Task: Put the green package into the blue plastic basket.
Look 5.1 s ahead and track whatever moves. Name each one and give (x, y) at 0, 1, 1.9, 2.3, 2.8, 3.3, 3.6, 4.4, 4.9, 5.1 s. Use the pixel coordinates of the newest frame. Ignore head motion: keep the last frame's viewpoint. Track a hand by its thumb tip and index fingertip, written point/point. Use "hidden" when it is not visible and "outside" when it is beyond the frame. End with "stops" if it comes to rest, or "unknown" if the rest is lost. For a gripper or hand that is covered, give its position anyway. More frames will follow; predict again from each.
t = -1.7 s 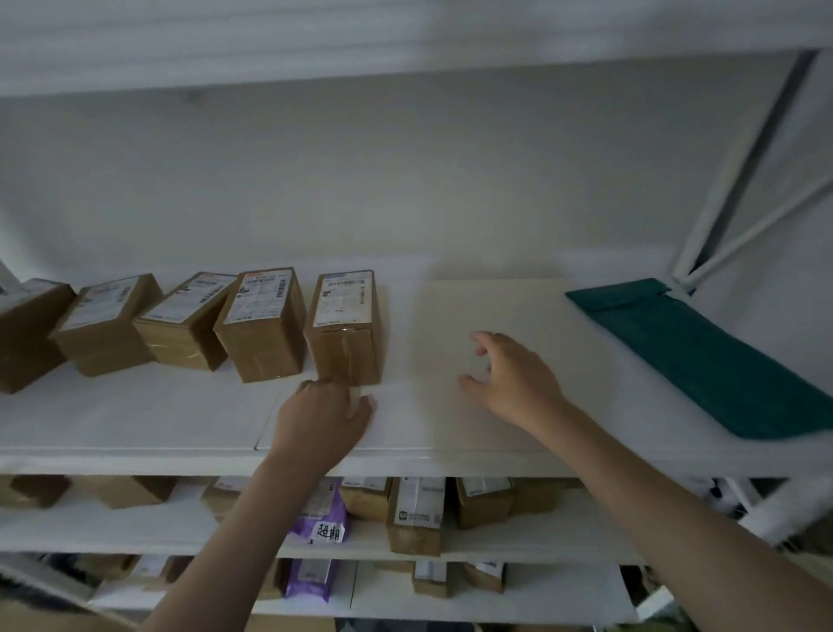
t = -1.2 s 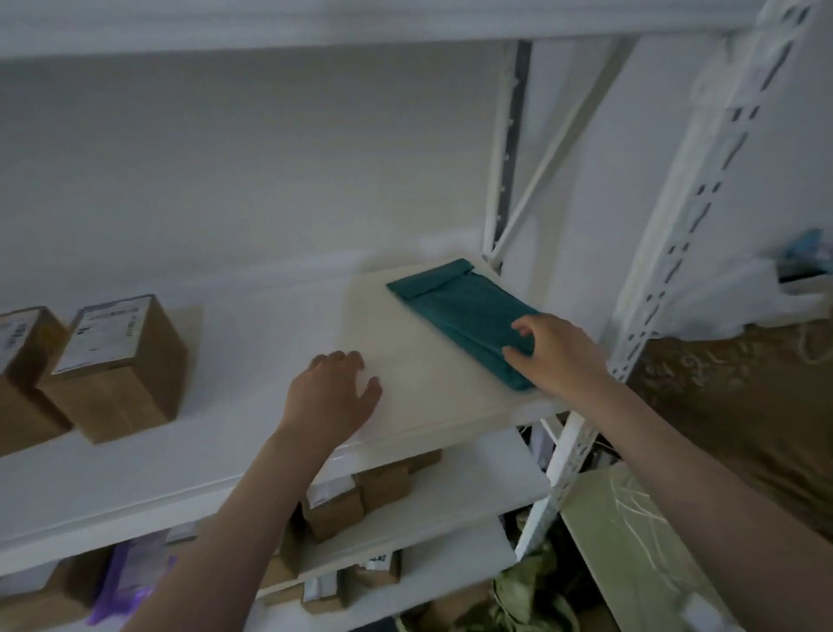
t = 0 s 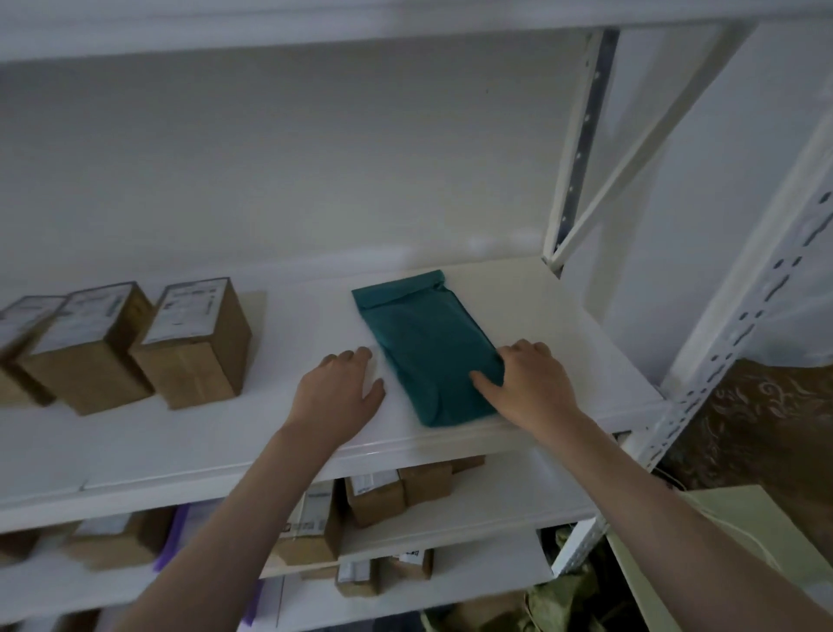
green plastic mailer package: (427, 348) (426, 308) (266, 338) (280, 343) (292, 334) (307, 281) (285, 262) outside outside outside
left hand: (383, 374)/(369, 354) (415, 384)/(410, 358) (216, 389)/(212, 383) (256, 386)/(240, 390) (291, 390)/(272, 363) (299, 371)/(265, 314) (283, 367)/(247, 311) outside outside outside
right hand: (473, 370)/(498, 367) (475, 360)/(497, 320) (266, 408)/(266, 359) (303, 403)/(338, 346) (310, 389)/(340, 368) (336, 363)/(367, 312) (324, 356)/(350, 295) outside outside outside

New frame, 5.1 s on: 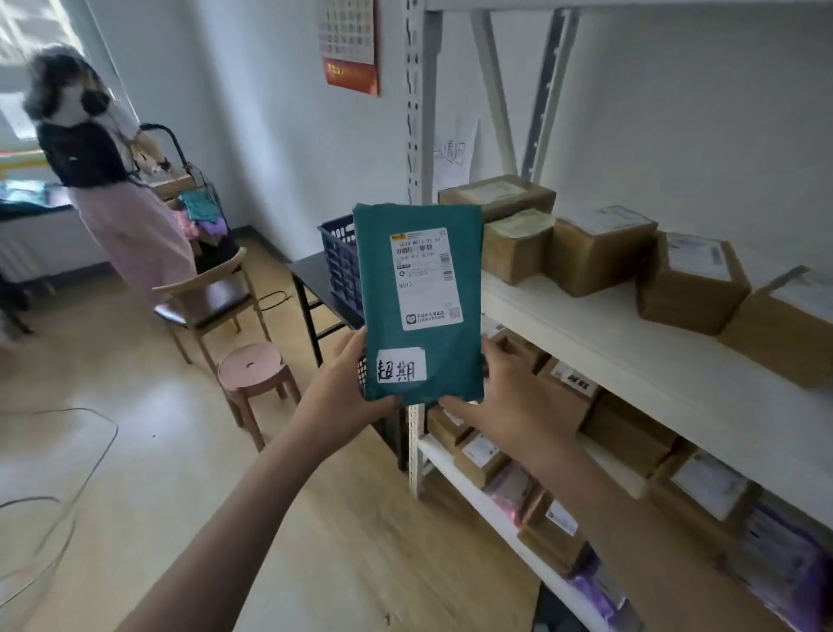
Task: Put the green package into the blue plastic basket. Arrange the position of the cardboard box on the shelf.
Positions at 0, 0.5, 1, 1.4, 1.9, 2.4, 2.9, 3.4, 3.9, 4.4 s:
green plastic mailer package: (420, 302) (310, 238) (346, 214) (399, 231) (408, 251) (412, 276) stops
left hand: (409, 393)/(387, 321) (299, 280)/(288, 241) (318, 236)/(324, 212) (366, 244)/(380, 225) (371, 260)/(390, 252) (377, 276)/(397, 273) (381, 256)/(395, 256) (378, 245)/(395, 241) (347, 292)/(367, 286) (385, 322)/(407, 311)
right hand: (433, 395)/(456, 338) (313, 285)/(330, 257) (324, 240)/(349, 231) (372, 246)/(394, 241) (384, 256)/(404, 267) (384, 282)/(404, 290) (398, 261)/(410, 267) (385, 243)/(394, 246) (353, 297)/(364, 302) (401, 337)/(418, 341)

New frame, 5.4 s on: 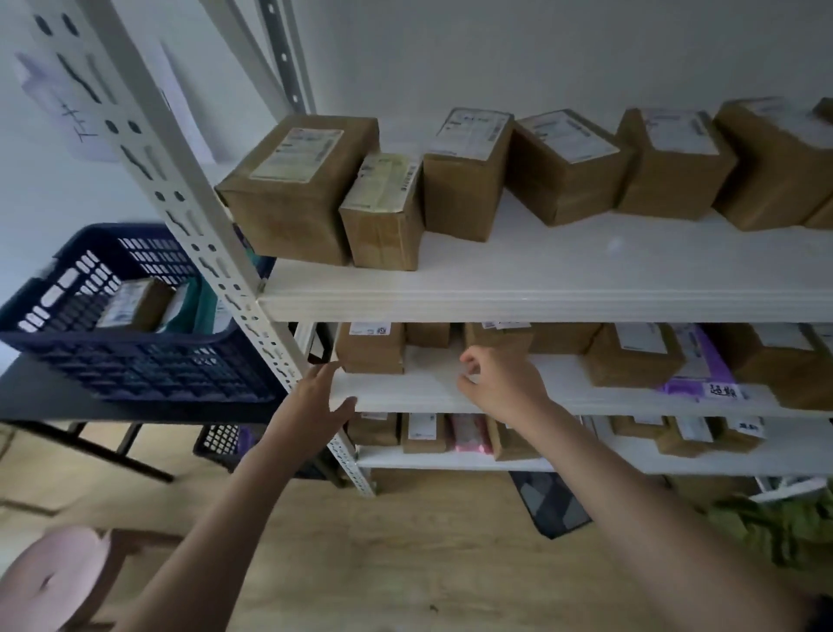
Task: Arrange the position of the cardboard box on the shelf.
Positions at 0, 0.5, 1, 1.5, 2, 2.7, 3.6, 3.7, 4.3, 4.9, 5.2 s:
cardboard box with white shipping label: (371, 345) (371, 345) (379, 334) (386, 394) (381, 388) (361, 353) stops
small narrow taped cardboard box: (428, 334) (428, 334) (428, 334) (428, 334) (428, 334) (428, 334) (428, 334) (428, 334) (432, 336) (439, 354) (442, 359)
left hand: (355, 398)/(339, 363) (359, 381)/(332, 338) (364, 378)/(356, 355) (373, 468)/(340, 411) (371, 456)/(343, 404) (353, 384)/(330, 361) (403, 428)/(402, 401) (408, 418)/(407, 393) (430, 360)/(405, 327) (439, 400)/(426, 369) (429, 399)/(422, 352)
right hand: (457, 373)/(461, 356) (398, 380)/(421, 349) (386, 378)/(406, 368) (402, 468)/(428, 422) (403, 449)/(421, 408) (381, 383)/(391, 363) (481, 413)/(488, 393) (464, 409)/(473, 390) (439, 359)/(463, 328) (455, 395)/(464, 372) (470, 420)/(472, 414)

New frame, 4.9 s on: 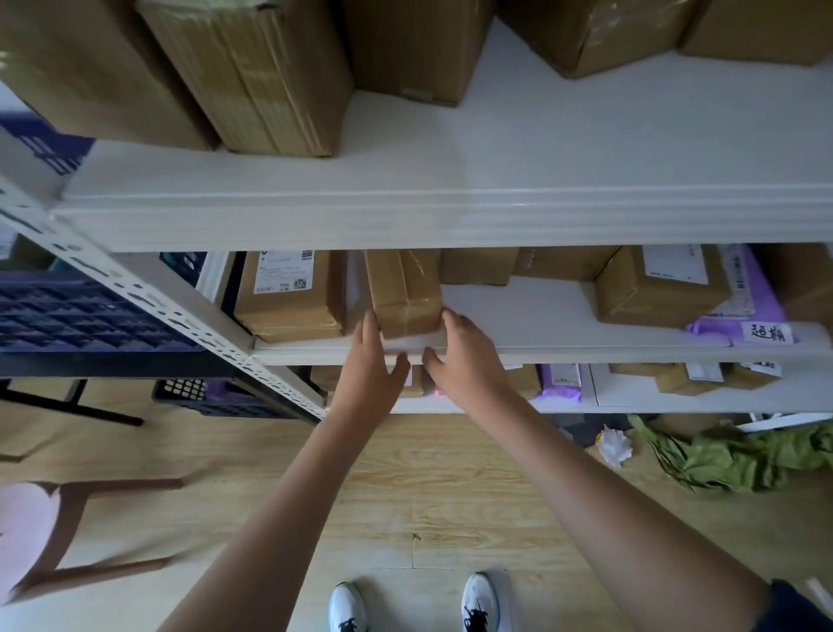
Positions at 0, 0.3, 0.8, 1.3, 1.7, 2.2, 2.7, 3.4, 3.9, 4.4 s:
small narrow taped cardboard box: (405, 291) (406, 304) (397, 305) (391, 314) (396, 310) (398, 308) (408, 303) (395, 295) (376, 342) (379, 389)
left hand: (403, 353)/(385, 312) (385, 356)/(373, 292) (364, 369)/(363, 312) (359, 390)/(345, 343) (369, 374)/(354, 328) (364, 372)/(354, 315) (389, 378)/(375, 332) (390, 346)/(371, 304) (370, 414)/(348, 356) (363, 466)/(348, 400)
right hand: (424, 346)/(436, 315) (443, 377)/(446, 369) (434, 378)/(441, 387) (428, 360)/(436, 362) (446, 372)/(446, 363) (437, 371)/(438, 365) (454, 353)/(463, 322) (416, 343)/(432, 320) (397, 418)/(412, 364) (400, 457)/(421, 397)

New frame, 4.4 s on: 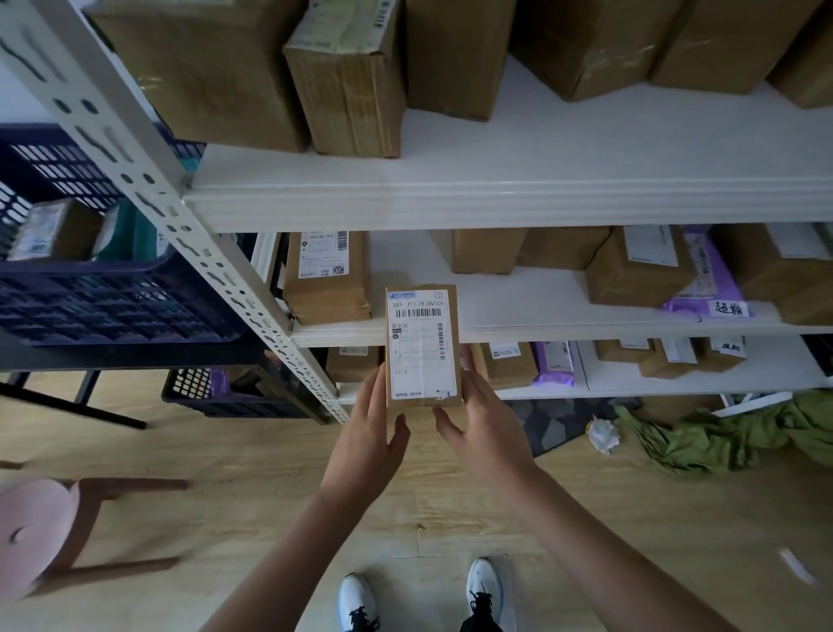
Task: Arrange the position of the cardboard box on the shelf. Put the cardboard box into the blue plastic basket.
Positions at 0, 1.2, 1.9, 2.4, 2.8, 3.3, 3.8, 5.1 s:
small narrow taped cardboard box: (423, 345) (406, 260) stops
cardboard box with handwritten sticker: (487, 250) (487, 250) (487, 250) (493, 265) (498, 276) (497, 288) (516, 303) (384, 425)
left hand: (403, 418)/(391, 361) (400, 331)/(391, 311) (482, 302)/(452, 264) (468, 275)/(459, 279) (483, 320)/(464, 287) (487, 337)/(470, 301) (501, 374)/(484, 325) (405, 534)/(365, 462)
right hand: (434, 410)/(450, 359) (462, 307)/(465, 280) (525, 287)/(532, 262) (510, 273)/(520, 277) (521, 316)/(526, 307) (514, 340)/(517, 300) (528, 373)/(534, 328) (439, 513)/(415, 444)

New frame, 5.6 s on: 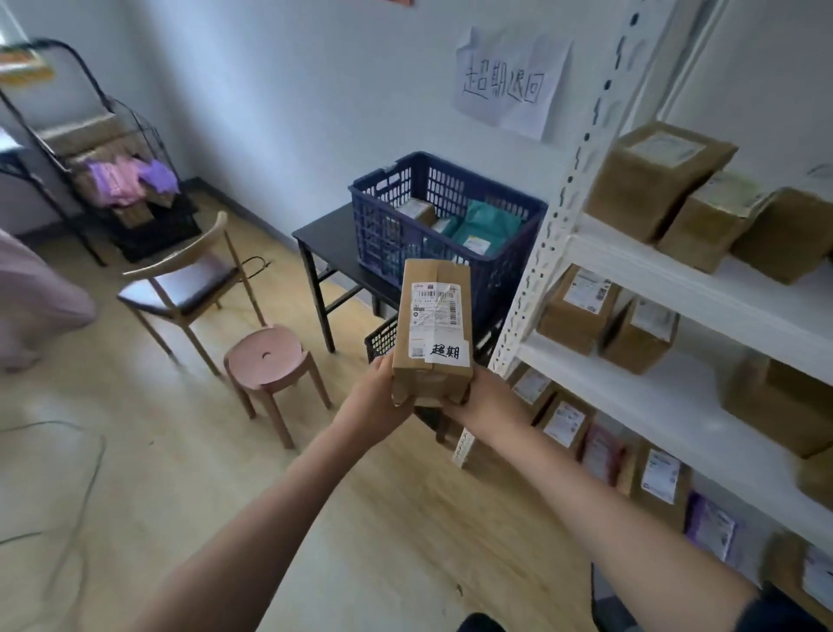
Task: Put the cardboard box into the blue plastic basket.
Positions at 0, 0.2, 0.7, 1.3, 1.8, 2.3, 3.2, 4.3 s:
cardboard box with handwritten sticker: (433, 330) (403, 297) (411, 182) (436, 175) (418, 191) stops
left hand: (413, 396)/(415, 346) (384, 354)/(386, 312) (385, 220)/(393, 190) (407, 191)/(418, 171) (395, 198)/(401, 191) (393, 197)/(397, 198) (403, 177)/(408, 177) (497, 298)/(512, 290)
right hand: (439, 400)/(440, 368) (405, 354)/(410, 327) (398, 208)/(414, 203) (415, 192)/(427, 185) (403, 203)/(417, 193) (403, 204)/(412, 195) (432, 192)/(449, 187) (526, 313)/(545, 311)

